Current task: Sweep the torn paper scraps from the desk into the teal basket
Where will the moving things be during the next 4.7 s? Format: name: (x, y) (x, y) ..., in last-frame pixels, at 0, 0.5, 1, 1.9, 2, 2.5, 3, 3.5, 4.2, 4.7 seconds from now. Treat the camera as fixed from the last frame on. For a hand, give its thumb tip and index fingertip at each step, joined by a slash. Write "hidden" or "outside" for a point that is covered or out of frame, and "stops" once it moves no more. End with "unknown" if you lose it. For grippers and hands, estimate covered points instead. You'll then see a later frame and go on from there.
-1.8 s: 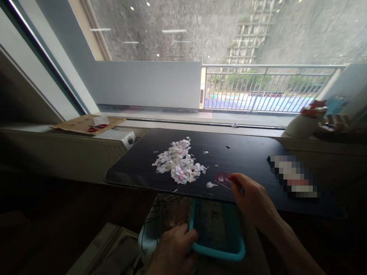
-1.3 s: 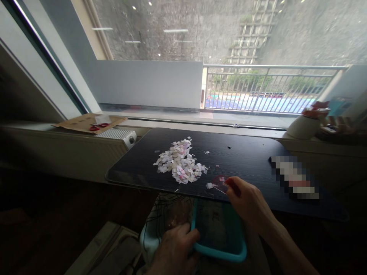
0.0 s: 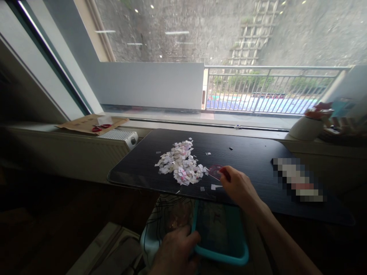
pink transparent protractor: (215, 173) (214, 177) (215, 170) (218, 170) (219, 172) (224, 171) (229, 166) (237, 177) (215, 178) (212, 185)
teal plastic basket: (220, 232) (220, 231) (221, 233) (221, 232) (221, 234) (221, 232) (221, 233) (221, 233) (222, 235) (232, 243)
pale blue bin with grid-patterned liner: (169, 228) (169, 227) (171, 228) (171, 228) (170, 227) (170, 226) (170, 227) (170, 227) (172, 228) (182, 228)
left hand: (191, 256)/(197, 249) (192, 257)/(197, 250) (193, 257)/(198, 250) (194, 257)/(198, 251) (194, 257)/(198, 251) (193, 257)/(198, 251) (194, 256)/(198, 250) (193, 257)/(198, 251) (196, 259)/(200, 251) (212, 264)/(213, 255)
right hand: (223, 175)/(220, 173) (224, 179)/(218, 177) (222, 175)/(217, 173) (229, 175)/(225, 174) (229, 175)/(225, 174) (230, 173)/(227, 172) (237, 170)/(234, 169) (244, 180)/(242, 179) (224, 182)/(218, 181) (221, 191)/(216, 192)

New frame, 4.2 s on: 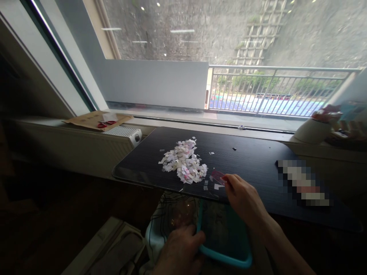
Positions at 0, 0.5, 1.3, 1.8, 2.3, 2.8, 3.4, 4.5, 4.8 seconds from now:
pink transparent protractor: (219, 178) (215, 185) (204, 200) (236, 200) (238, 199) (229, 204) (239, 208) (223, 173) (223, 180)
teal plastic basket: (224, 235) (234, 243) (230, 249) (218, 230) (221, 230) (219, 232) (220, 231) (219, 233) (229, 238)
pale blue bin with grid-patterned liner: (174, 225) (184, 225) (184, 225) (168, 224) (170, 223) (169, 225) (169, 223) (169, 223) (177, 225)
left hand: (197, 257)/(202, 249) (214, 263)/(215, 254) (211, 264)/(212, 254) (186, 251)/(193, 247) (190, 251)/(196, 248) (189, 251)/(195, 248) (189, 251)/(195, 248) (189, 255)/(195, 249) (203, 258)/(207, 250)
right hand: (228, 182)/(222, 180) (225, 191)/(219, 191) (219, 203)/(212, 203) (246, 201)/(238, 197) (249, 205)/(241, 200) (243, 213)/(233, 208) (252, 212)/(244, 210) (230, 176)/(226, 176) (234, 186)/(229, 185)

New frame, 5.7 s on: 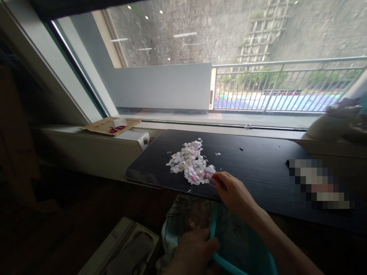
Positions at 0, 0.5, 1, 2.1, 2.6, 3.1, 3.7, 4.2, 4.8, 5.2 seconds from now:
pink transparent protractor: (210, 178) (211, 175) (237, 180) (242, 188) (244, 189) (246, 203) (231, 185) (224, 186) (226, 189) (227, 183)
teal plastic basket: (241, 244) (232, 236) (230, 234) (232, 237) (231, 234) (231, 233) (235, 237) (236, 240) stops
pale blue bin with grid-patterned liner: (188, 225) (179, 225) (179, 222) (180, 225) (179, 223) (179, 222) (181, 225) (185, 227) stops
left hand: (211, 269)/(213, 257) (202, 263)/(205, 250) (202, 259)/(206, 250) (203, 258)/(207, 252) (200, 254)/(206, 250) (202, 252)/(208, 249) (206, 260)/(210, 252) (210, 264)/(213, 254) stops
right hand: (218, 182)/(214, 183) (217, 176)/(215, 179) (246, 185)/(243, 186) (252, 191)/(248, 192) (257, 192)/(249, 191) (261, 206)/(251, 206) (243, 190)/(237, 189) (233, 192)/(228, 191) (234, 192)/(229, 192) (236, 187)/(231, 187)

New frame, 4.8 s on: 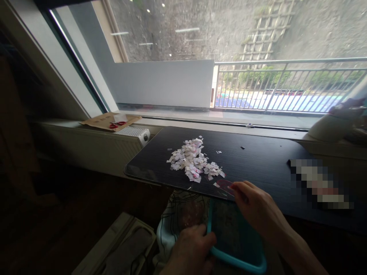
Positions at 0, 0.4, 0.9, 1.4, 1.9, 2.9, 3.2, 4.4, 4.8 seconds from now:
pink transparent protractor: (225, 187) (227, 181) (219, 179) (213, 181) (213, 181) (204, 197) (233, 191) (228, 180) (215, 187)
teal plastic basket: (236, 237) (234, 238) (235, 239) (235, 239) (236, 239) (232, 246) (233, 236) (236, 238) (237, 241)
right hand: (234, 190)/(229, 190) (236, 185)/(231, 185) (230, 183)/(225, 184) (223, 183)/(219, 185) (221, 185)/(216, 187) (218, 198)/(212, 202) (243, 193)/(238, 193) (237, 185)/(230, 184) (224, 193)/(218, 194)

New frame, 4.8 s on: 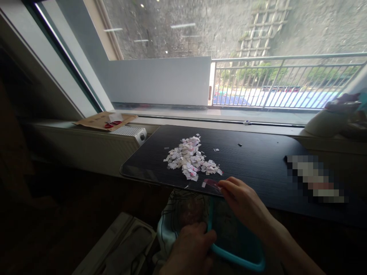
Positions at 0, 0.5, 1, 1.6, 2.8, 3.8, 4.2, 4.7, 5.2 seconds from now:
pink transparent protractor: (213, 185) (235, 192) (230, 170) (236, 183) (242, 193) (226, 179) (226, 180) (225, 186) (219, 190)
teal plastic basket: (235, 237) (230, 229) (226, 227) (228, 228) (227, 228) (229, 229) (229, 228) (229, 230) (238, 239)
pale blue bin with grid-patterned liner: (184, 222) (177, 220) (175, 218) (177, 219) (177, 219) (178, 220) (179, 219) (178, 221) (186, 222)
left hand: (207, 257)/(212, 248) (199, 250)/(204, 245) (195, 249)/(201, 245) (199, 249)/(203, 244) (197, 247)/(202, 242) (201, 251)/(206, 245) (201, 250)/(206, 243) (202, 250)/(206, 244) (211, 259)/(214, 250)
right hand: (222, 190)/(216, 191) (249, 192)/(242, 193) (241, 175)/(234, 173) (250, 188)/(243, 187) (257, 198)/(246, 194) (237, 183)/(230, 182) (238, 185)/(230, 183) (237, 191)/(230, 190) (230, 195)/(223, 196)

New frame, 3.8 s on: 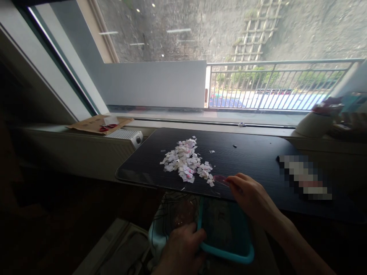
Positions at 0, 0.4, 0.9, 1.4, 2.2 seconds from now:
pink transparent protractor: (221, 180) (221, 181) (221, 187) (215, 191) (237, 179)
teal plastic basket: (225, 230) (225, 229) (226, 231) (234, 238) (233, 239)
pale blue bin with grid-patterned liner: (175, 223) (175, 222) (175, 224) (183, 225) (178, 227)
left hand: (198, 254)/(203, 247) (198, 252)/(202, 245) (198, 252)/(203, 246) (207, 261)/(211, 252) (204, 264)/(207, 256)
right hand: (232, 184)/(225, 183) (232, 185)/(225, 184) (232, 191)/(225, 191) (225, 196)/(219, 197) (245, 188)/(242, 181)

